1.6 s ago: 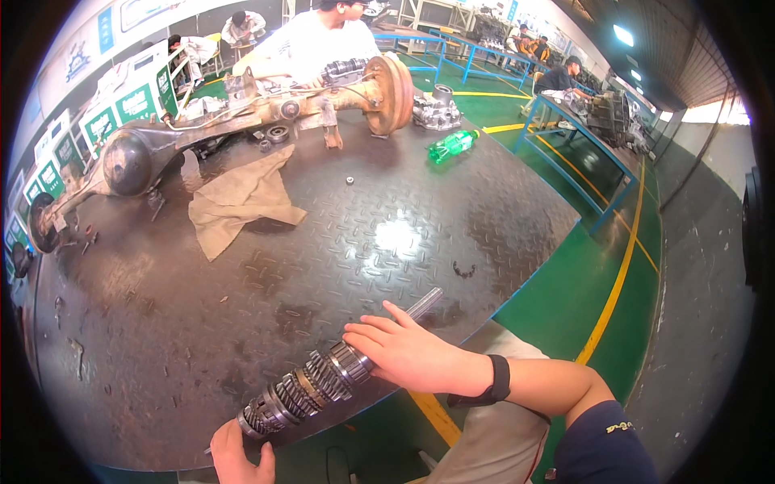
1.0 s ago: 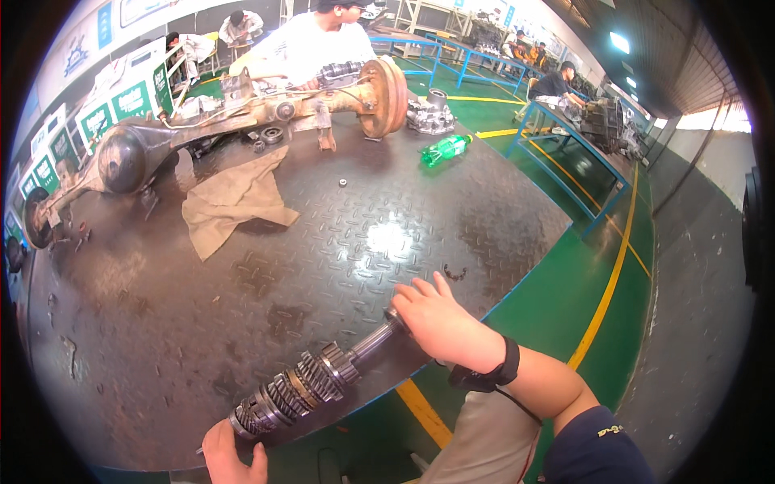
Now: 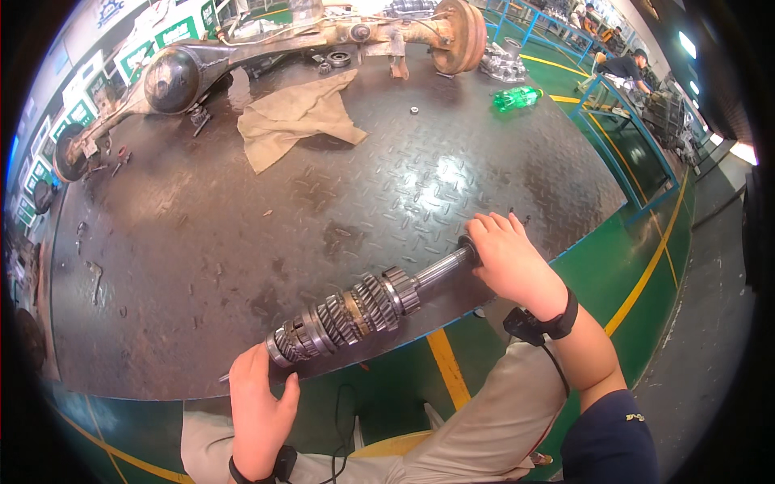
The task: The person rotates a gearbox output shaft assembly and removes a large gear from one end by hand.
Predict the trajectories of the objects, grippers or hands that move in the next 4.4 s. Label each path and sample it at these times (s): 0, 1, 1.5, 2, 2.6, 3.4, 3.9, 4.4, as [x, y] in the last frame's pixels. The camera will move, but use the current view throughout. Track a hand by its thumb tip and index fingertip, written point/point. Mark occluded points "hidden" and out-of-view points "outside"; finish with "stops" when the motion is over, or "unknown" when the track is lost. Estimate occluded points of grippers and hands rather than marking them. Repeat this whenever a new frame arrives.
steel bearing ring: [467, 250] [462, 253] [411, 286] [409, 288] [412, 286] [450, 263] [411, 287] [460, 259]
right hand: [480, 266]/[473, 229] [470, 276]/[465, 233] [442, 304]/[426, 241] [423, 311]/[402, 262] [425, 307]/[398, 251] [484, 275]/[463, 231] [426, 305]/[403, 264] [474, 278]/[464, 233]

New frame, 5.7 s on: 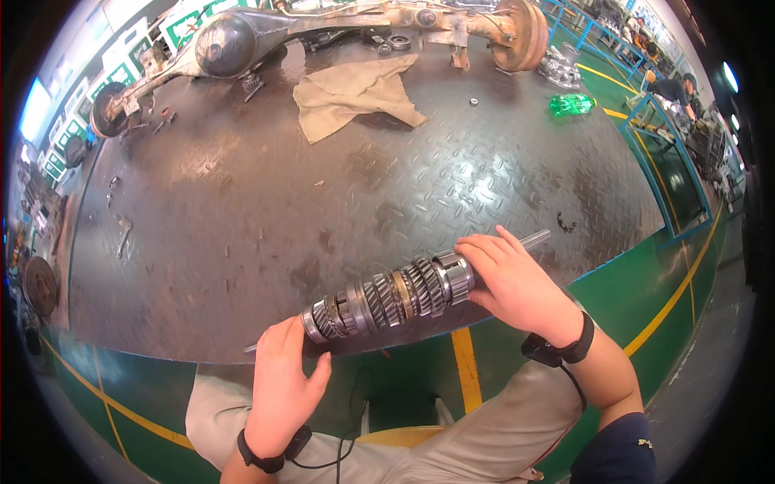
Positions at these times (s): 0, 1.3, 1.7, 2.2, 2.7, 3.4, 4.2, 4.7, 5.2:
long gearbox output shaft with gears: [412, 292] [413, 289] [411, 289] [409, 290] [403, 293] [398, 292] [389, 290] stops
short input shaft with helical gear: [318, 322] [320, 320] [318, 320] [313, 321] [308, 321] [302, 317] [291, 317] stops
steel bearing ring: [463, 273] [468, 269] [464, 270] [461, 271] [460, 273] [451, 277] stops
left hand: [321, 355]/[306, 316] [320, 356]/[305, 315] [319, 355]/[304, 314] [314, 353]/[299, 316] [309, 353]/[298, 320] [306, 347]/[295, 319] [302, 347]/[286, 318] stops
right hand: [473, 294]/[457, 250] [480, 288]/[461, 248] [478, 288]/[461, 249] [475, 290]/[461, 252] [477, 281]/[467, 261] stops

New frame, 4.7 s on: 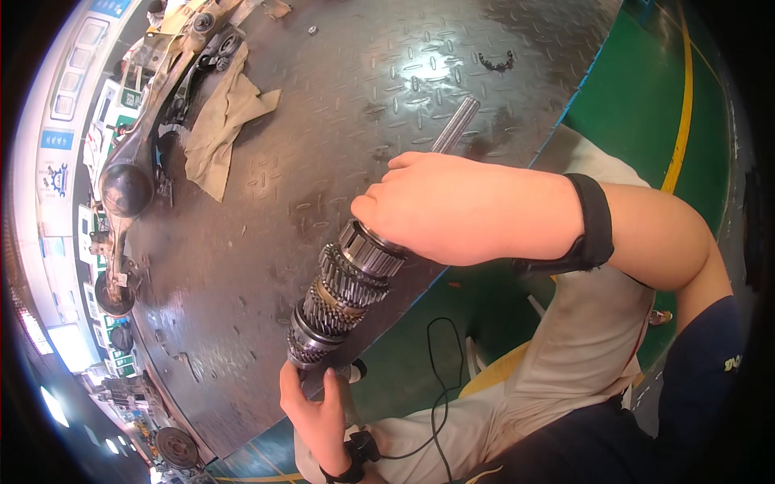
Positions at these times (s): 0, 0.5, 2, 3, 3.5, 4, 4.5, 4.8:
steel bearing ring: [380, 236] [386, 232] [385, 231] [393, 231] [392, 229] [399, 220] [392, 224] [388, 230]
right hand: [411, 231]/[389, 219] [414, 228]/[391, 210] [415, 228]/[393, 208] [413, 222]/[391, 209] [414, 223]/[390, 207] [421, 222]/[381, 202] [408, 252]/[372, 208] [405, 254]/[372, 204]

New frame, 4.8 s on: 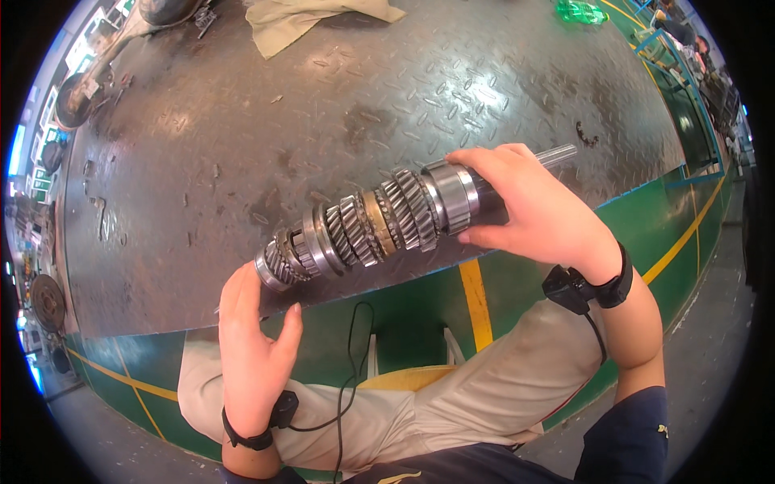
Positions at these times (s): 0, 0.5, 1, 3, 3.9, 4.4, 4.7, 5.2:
steel bearing ring: [458, 194] [456, 189] [457, 195] [467, 186] [465, 182] [466, 187] [465, 180] [458, 193]
right hand: [461, 224]/[457, 162] [462, 234]/[453, 159] [459, 236]/[453, 158] [472, 223]/[458, 165] [468, 197]/[456, 169] [470, 211]/[455, 161] [465, 192]/[453, 164] [476, 230]/[461, 129]

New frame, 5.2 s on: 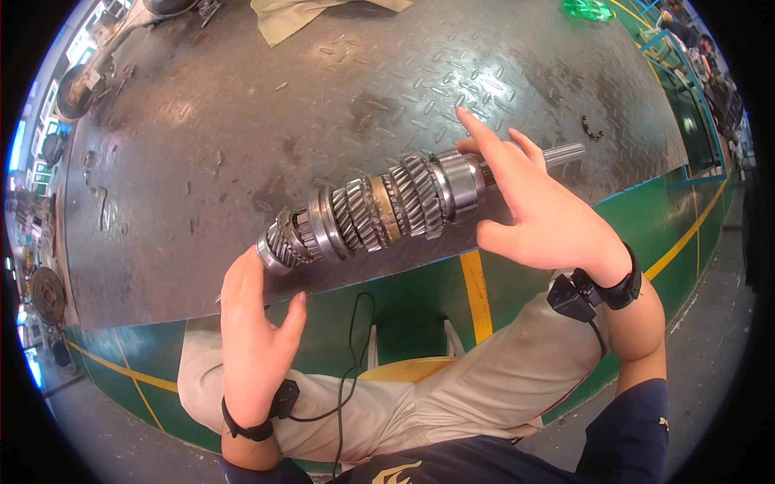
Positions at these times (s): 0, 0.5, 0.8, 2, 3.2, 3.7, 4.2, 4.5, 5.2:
long gearbox output shaft with gears: [398, 203] [398, 202] [399, 203] [398, 195] [395, 167] [399, 143] [394, 139] [386, 133] [389, 128]
short input shaft with helical gear: [279, 249] [279, 248] [279, 248] [276, 243] [279, 240] [274, 229] [235, 192] [222, 178] [252, 148]
steel bearing ring: [463, 181] [472, 175] [464, 186] [471, 182] [470, 159] [466, 140] [453, 130] [440, 124] hidden
left hand: [290, 295]/[263, 246] [290, 294]/[263, 243] [289, 293]/[262, 244] [288, 292]/[258, 242] [285, 288]/[261, 239] [271, 273]/[247, 229] [233, 231]/[220, 208] [212, 212]/[207, 203] [254, 111]/[249, 114]
right hand: [480, 219]/[466, 118] [471, 194]/[460, 138] [471, 215]/[452, 128] [462, 233]/[454, 133] [448, 189]/[459, 125] [462, 168]/[455, 97] [466, 151]/[432, 97] [457, 137]/[425, 95] [453, 134]/[427, 92]

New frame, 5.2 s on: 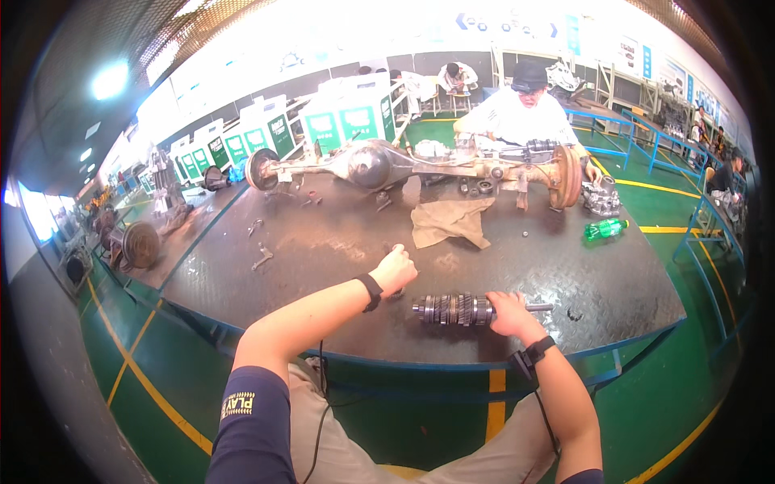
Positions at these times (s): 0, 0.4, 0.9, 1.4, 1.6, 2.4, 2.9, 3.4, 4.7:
long gearbox output shaft with gears: [463, 310] [460, 303] [466, 313] [469, 317] [469, 319] [459, 323] [458, 332] [441, 334] [443, 333]
steel bearing ring: hidden hidden [495, 306] [500, 314] [500, 316] [491, 319] [488, 330] [472, 336] [474, 336]
left hand: [401, 274]/[397, 275] [397, 277]/[394, 276] [428, 319]/[422, 305] [427, 330]/[424, 309] [428, 333]/[432, 298] [419, 344]/[423, 308] [424, 351]/[432, 311] [405, 350]/[418, 314] [404, 349]/[417, 313]
right hand: [495, 319]/[487, 294] [496, 311]/[487, 295] [503, 312]/[493, 297] [509, 322]/[501, 304] [507, 324]/[499, 305] [503, 325]/[490, 308] [494, 338]/[488, 321] [479, 345]/[475, 324] [466, 353]/[477, 311]

